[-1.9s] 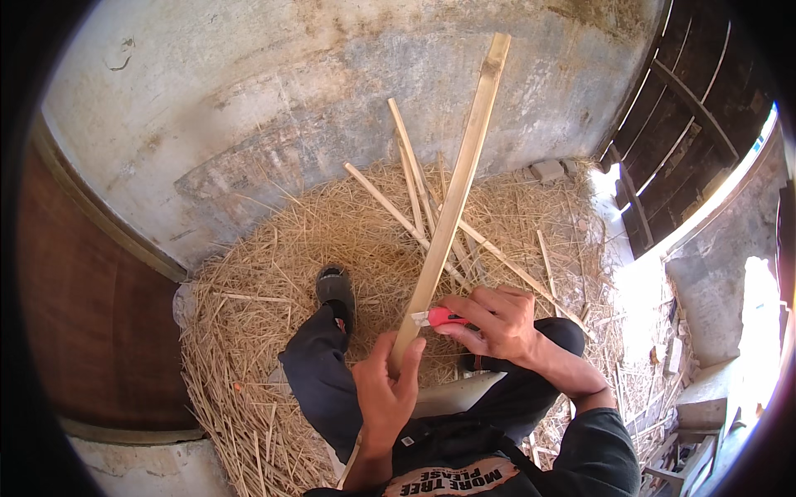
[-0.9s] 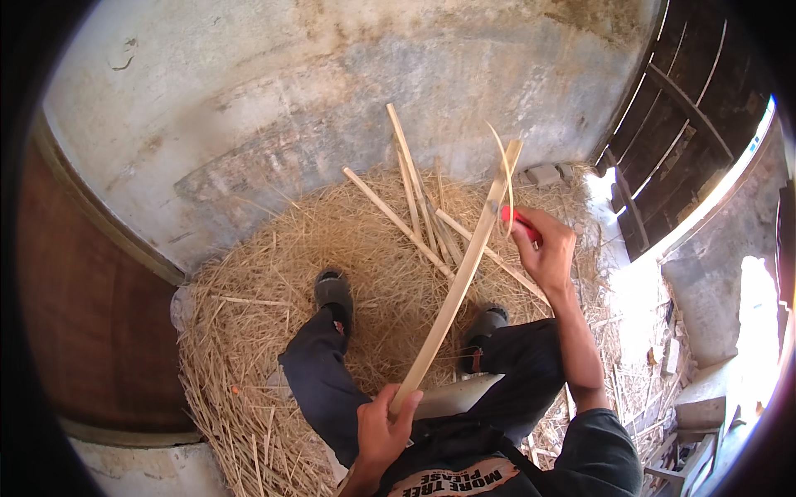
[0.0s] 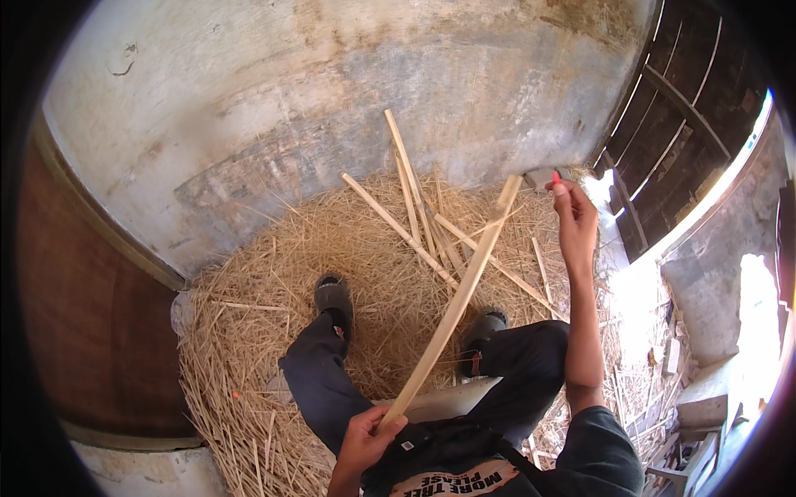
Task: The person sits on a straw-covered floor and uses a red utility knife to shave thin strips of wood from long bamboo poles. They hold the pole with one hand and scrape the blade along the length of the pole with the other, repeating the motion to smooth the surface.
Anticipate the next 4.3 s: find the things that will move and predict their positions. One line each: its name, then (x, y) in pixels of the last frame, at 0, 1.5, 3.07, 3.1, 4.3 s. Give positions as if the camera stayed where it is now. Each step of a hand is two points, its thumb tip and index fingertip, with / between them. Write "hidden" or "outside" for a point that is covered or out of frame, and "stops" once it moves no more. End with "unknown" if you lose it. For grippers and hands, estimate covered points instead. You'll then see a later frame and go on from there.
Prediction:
long bamboo strip: (459, 302) (459, 290) (109, 367) (103, 386) (471, 247)
red utility knife: (556, 181) (523, 233) (526, 237) (526, 234) (563, 208)
left hand: (405, 417)/(404, 418) (427, 382)/(416, 365) (102, 360)/(86, 337) (86, 374)/(71, 353) (385, 412)/(369, 365)
right hand: (553, 189)/(551, 186) (496, 230)/(498, 225) (521, 248)/(522, 235) (521, 244)/(523, 230) (548, 195)/(541, 208)

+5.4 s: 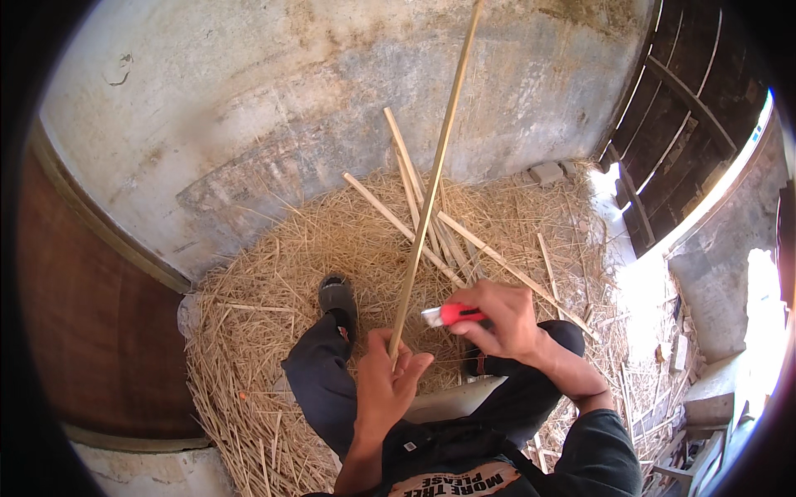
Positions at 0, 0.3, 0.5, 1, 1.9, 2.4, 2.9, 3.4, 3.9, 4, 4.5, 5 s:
long bamboo strip: (429, 205) (429, 202) (441, 207) (444, 204) (482, 211) (451, 208) (440, 206) (449, 208) (533, 213) (532, 213) (482, 216) (476, 197)
red utility knife: (460, 313) (436, 330) (436, 331) (440, 330) (510, 247) (480, 285) (436, 333) (440, 328) (552, 220) (547, 206) (513, 249) (497, 262)
left hand: (425, 350)/(401, 349) (438, 343)/(408, 333) (433, 338)/(411, 328) (430, 335)/(415, 331) (422, 370)/(415, 377) (408, 368)/(420, 383) (409, 352)/(414, 359) (409, 350)/(412, 358) (428, 397)/(427, 401) (428, 395)/(426, 401) (422, 367)/(445, 391) (424, 347)/(437, 359)
right hand: (446, 332)/(452, 300) (434, 344)/(434, 316) (435, 345)/(435, 317) (439, 341)/(439, 314) (494, 249)/(500, 231) (468, 293)/(470, 273) (433, 344)/(433, 318) (436, 337)/(439, 312) (536, 207)/(534, 203) (541, 209)/(537, 206) (475, 258)/(475, 241) (484, 273)/(481, 254)

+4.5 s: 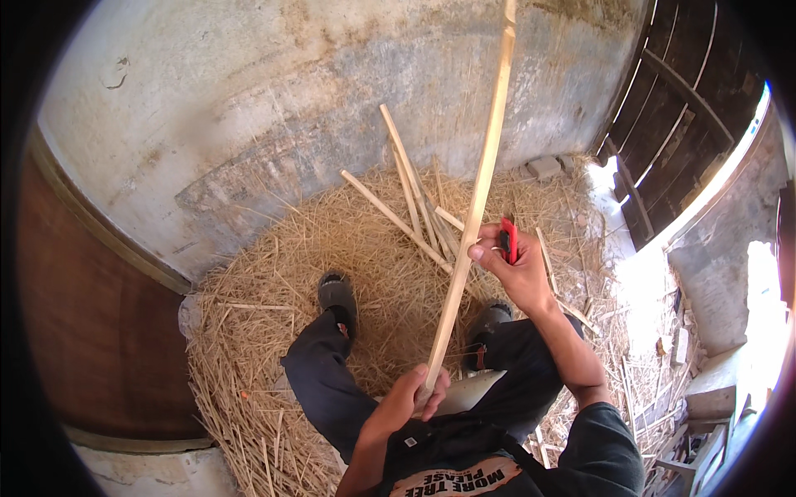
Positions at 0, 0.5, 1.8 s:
long bamboo strip: (478, 209) (471, 190) (460, 201)
red utility knife: (509, 241) (492, 253) (450, 314)
left hand: (420, 360)/(444, 385) (422, 340)/(436, 352) (419, 344)/(414, 347)
right hand: (471, 251)/(471, 234) (480, 265)/(477, 246) (440, 329)/(447, 303)

